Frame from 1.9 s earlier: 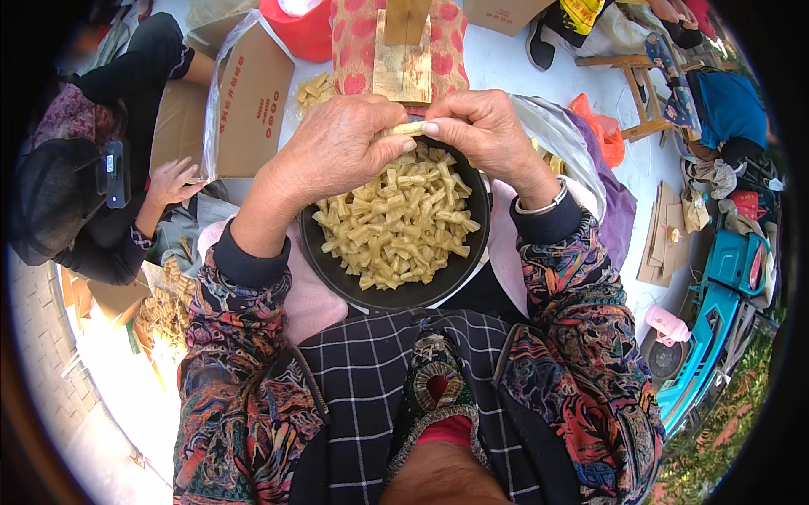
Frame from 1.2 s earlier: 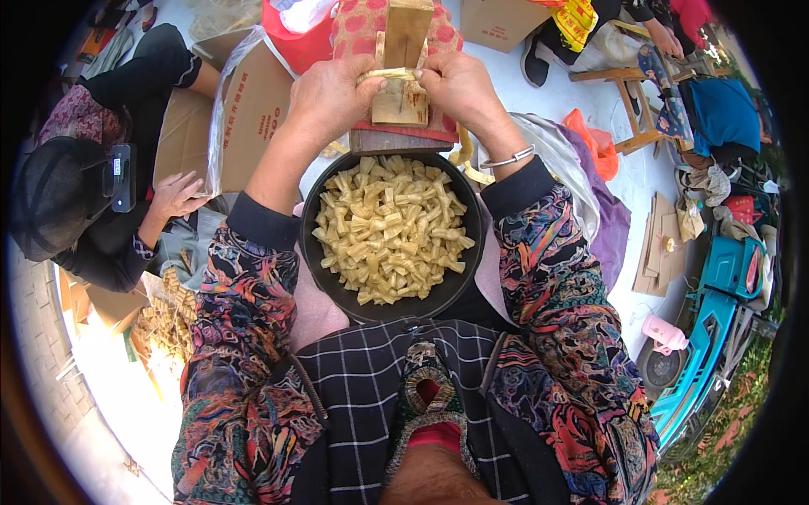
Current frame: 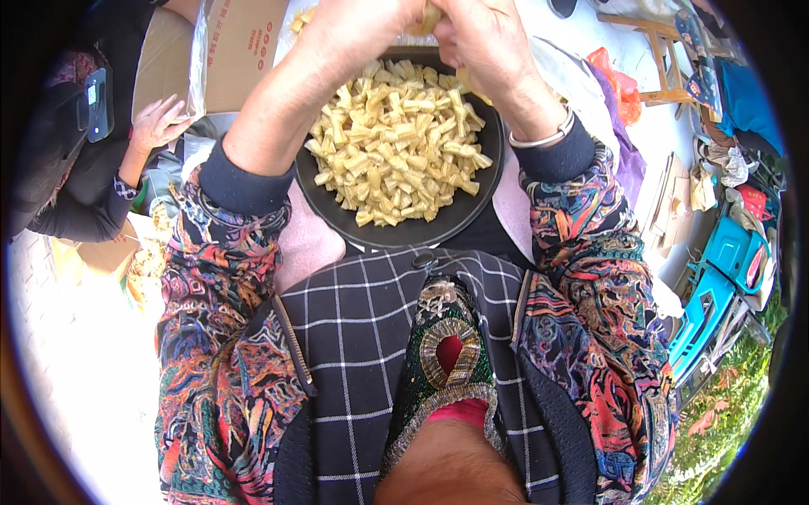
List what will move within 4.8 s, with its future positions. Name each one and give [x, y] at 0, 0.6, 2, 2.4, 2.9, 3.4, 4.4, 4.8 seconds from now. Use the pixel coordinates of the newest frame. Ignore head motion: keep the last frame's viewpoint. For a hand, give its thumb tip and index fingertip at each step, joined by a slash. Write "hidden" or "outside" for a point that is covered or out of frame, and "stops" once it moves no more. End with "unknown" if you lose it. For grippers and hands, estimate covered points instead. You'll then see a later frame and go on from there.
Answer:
long yellow tofu skin strip: [427, 18] [417, 28] [430, 15] outside [505, 70] [448, 41] [501, 31] [409, 29]
left hand: [426, 10]/[431, 3] outside/[403, 7] [410, 20]/[395, 19] outside [447, 110]/[463, 94] [430, 70]/[430, 53] [423, 77]/[376, 113] outside/[437, 16]
right hand: outside/[414, 1] [437, 2]/[433, 3] [458, 12]/[465, 21] outside outside [448, 48]/[463, 48] [494, 2]/[465, 47] [411, 13]/[399, 44]

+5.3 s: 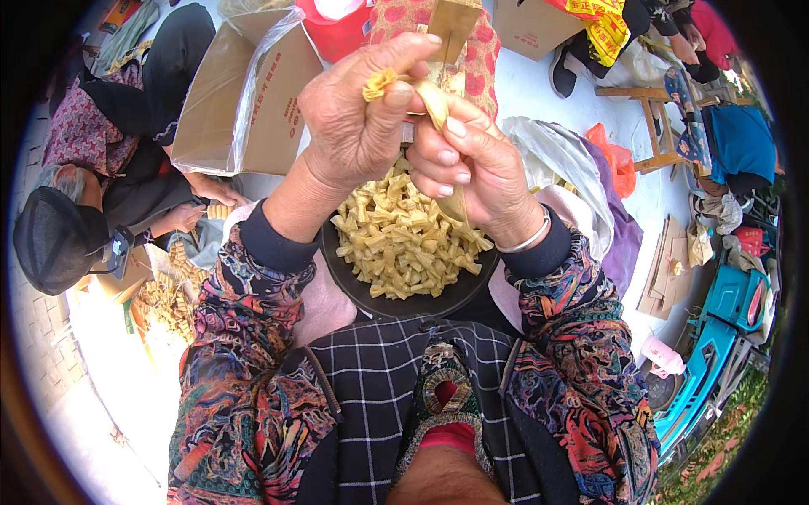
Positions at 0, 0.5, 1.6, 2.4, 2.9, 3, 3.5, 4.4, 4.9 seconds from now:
long yellow tofu skin strip: [432, 101] [442, 128] [448, 125] [444, 128] [442, 48] [437, 53] [406, 98] [438, 121] [445, 109]
left hand: [399, 77]/[422, 46] [430, 121]/[443, 112] [446, 115]/[421, 133] [430, 135]/[420, 126] [422, 52]/[416, 42] [419, 58]/[410, 47] [377, 45]/[415, 67] [425, 116]/[424, 102] [418, 97]/[405, 101]
right hand: [446, 113]/[409, 121] [451, 114]/[445, 143] [460, 122]/[449, 117] [470, 124]/[476, 128] [463, 47]/[464, 55] [461, 53]/[466, 61] [420, 105]/[404, 121] [448, 99]/[443, 138] [462, 108]/[452, 107]

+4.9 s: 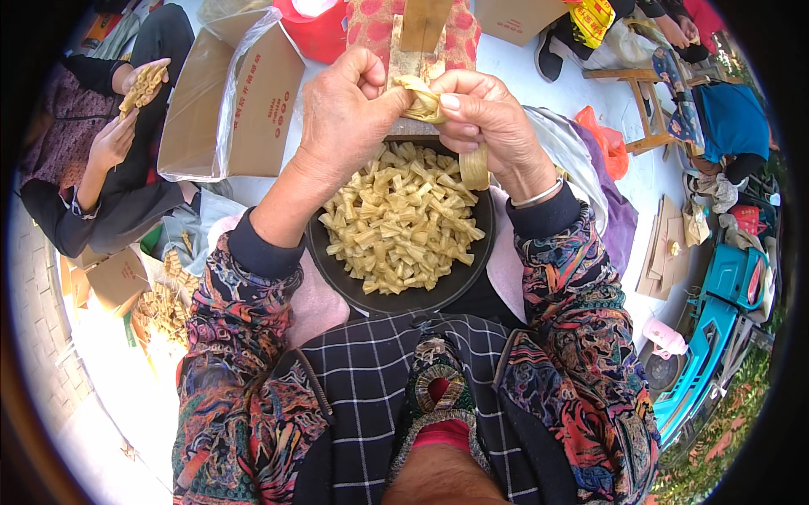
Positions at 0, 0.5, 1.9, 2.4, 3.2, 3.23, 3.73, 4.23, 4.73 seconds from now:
long yellow tofu skin strip: [425, 101] [429, 100] [418, 68] [464, 119] [456, 105] [455, 105] [487, 130] [390, 102] [409, 99]
small tofu skin knot: hidden hidden hidden [417, 96] [403, 111] [403, 111] [408, 166] hidden hidden
left hand: [397, 90]/[383, 95] [398, 85]/[388, 106] [403, 71]/[387, 64] [423, 107]/[425, 78] [431, 122]/[423, 99] [433, 130]/[425, 106] [420, 148]/[416, 138] [345, 32]/[370, 66] [433, 102]/[449, 75]
right hand: [442, 98]/[432, 99] [454, 88]/[434, 89] [439, 65]/[440, 72] [446, 72]/[438, 98] [431, 112]/[425, 126] [433, 114]/[426, 128] [481, 71]/[460, 101] [408, 101]/[395, 133] [405, 117]/[409, 97]

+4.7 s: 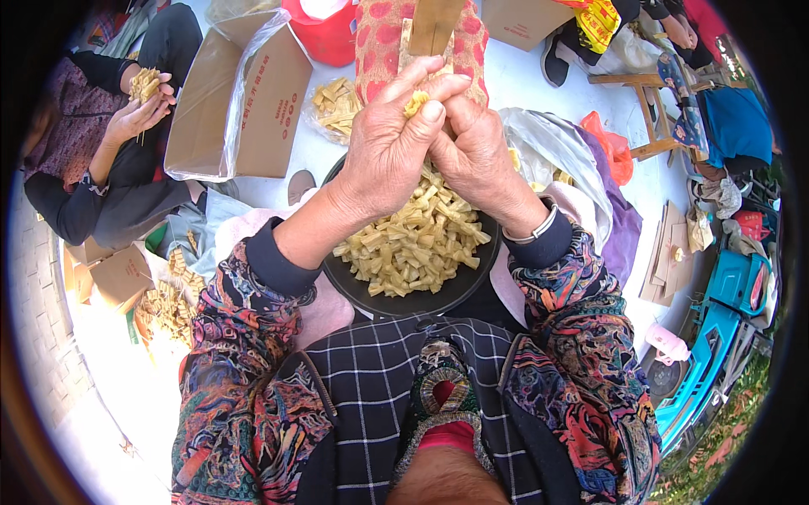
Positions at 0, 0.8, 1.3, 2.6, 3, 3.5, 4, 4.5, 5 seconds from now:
long yellow tofu skin strip: [417, 104] [433, 120] [434, 112] [428, 40] [508, 160] [501, 171] [446, 153] [494, 216] [416, 135]
left hand: [442, 106]/[458, 80] [422, 108]/[417, 107] [435, 124]/[421, 118] [411, 45]/[404, 32] [427, 128]/[407, 122] [417, 176]/[427, 167] [442, 160]/[439, 167] [474, 220]/[428, 259] [449, 147]/[438, 133]
right hand: [413, 121]/[417, 101] [452, 125]/[442, 120] [449, 115]/[437, 114] [454, 40]/[453, 46] [466, 47]/[476, 45] [439, 71]/[443, 77] [443, 180]/[440, 167] [472, 248]/[445, 243] [430, 137]/[425, 162]

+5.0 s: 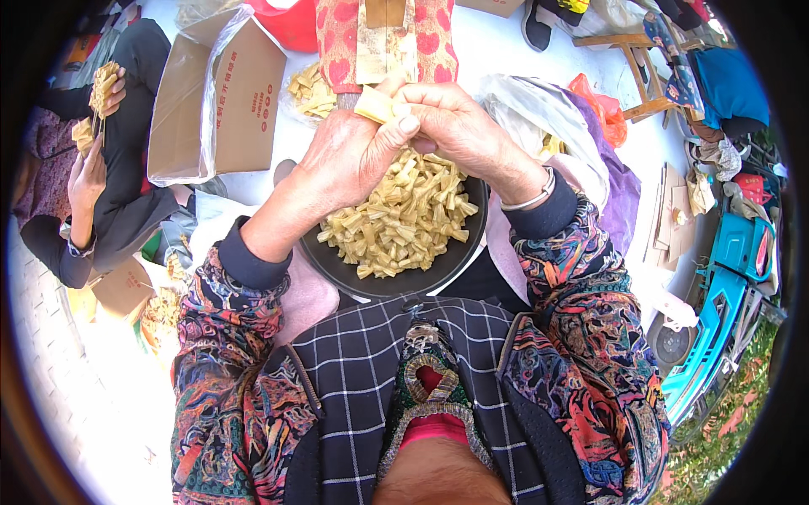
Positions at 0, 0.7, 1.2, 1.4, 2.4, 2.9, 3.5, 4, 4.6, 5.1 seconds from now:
long yellow tofu skin strip: [379, 107] [311, 75] [374, 58] [382, 57] [383, 87] [392, 84] [387, 53] [389, 45] [320, 72] [364, 52]
left hand: [414, 114]/[406, 102] [186, 33]/[266, 11] [378, 65]/[405, 35] [365, 89]/[375, 69] [378, 108]/[355, 103] [330, 80]/[302, 139] [366, 58]/[356, 56] [362, 55]/[348, 51] [205, 1]/[228, 19] [371, 56]/[401, 40]
right hand: [394, 107]/[393, 134] [362, 64]/[344, 115] [368, 80]/[373, 76] [385, 61]/[381, 95] [388, 83]/[378, 93] [448, 73]/[447, 86] [412, 48]/[421, 62] [404, 36]/[418, 43] [362, 65]/[350, 106] [366, 77]/[378, 79]

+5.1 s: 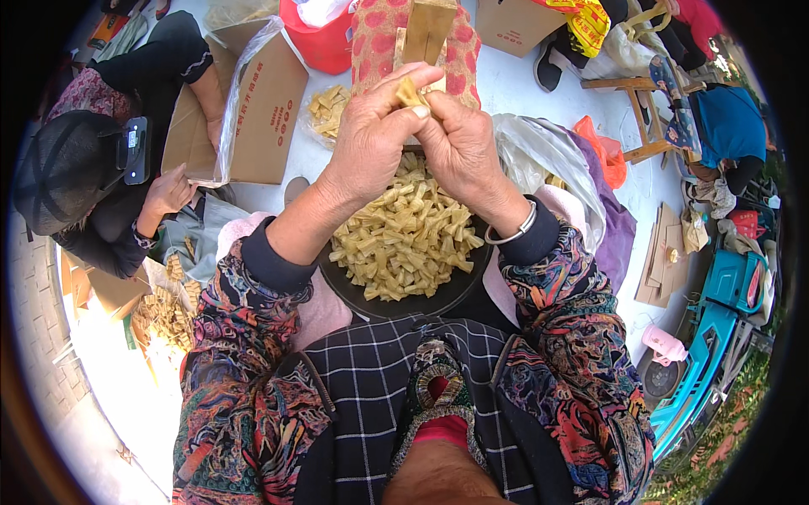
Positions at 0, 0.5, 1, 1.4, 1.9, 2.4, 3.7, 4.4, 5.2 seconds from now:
long yellow tofu skin strip: [410, 95] [424, 131] [430, 114] [445, 107] [431, 122] [418, 130] [437, 133] [429, 85] [439, 70]
left hand: [417, 101]/[441, 89] [403, 121]/[409, 117] [403, 117]/[393, 110] [379, 89]/[362, 125] [419, 127]/[403, 122] [415, 124]/[408, 121] [396, 134]/[366, 159] [408, 93]/[402, 85] [416, 112]/[391, 99]
right hand: [408, 117]/[417, 120] [436, 114]/[438, 137] [451, 118]/[427, 108] [470, 88]/[447, 98] [452, 94]/[442, 108] [431, 124]/[428, 124] [481, 131]/[478, 127] [451, 87]/[459, 91] [450, 67]/[449, 78]

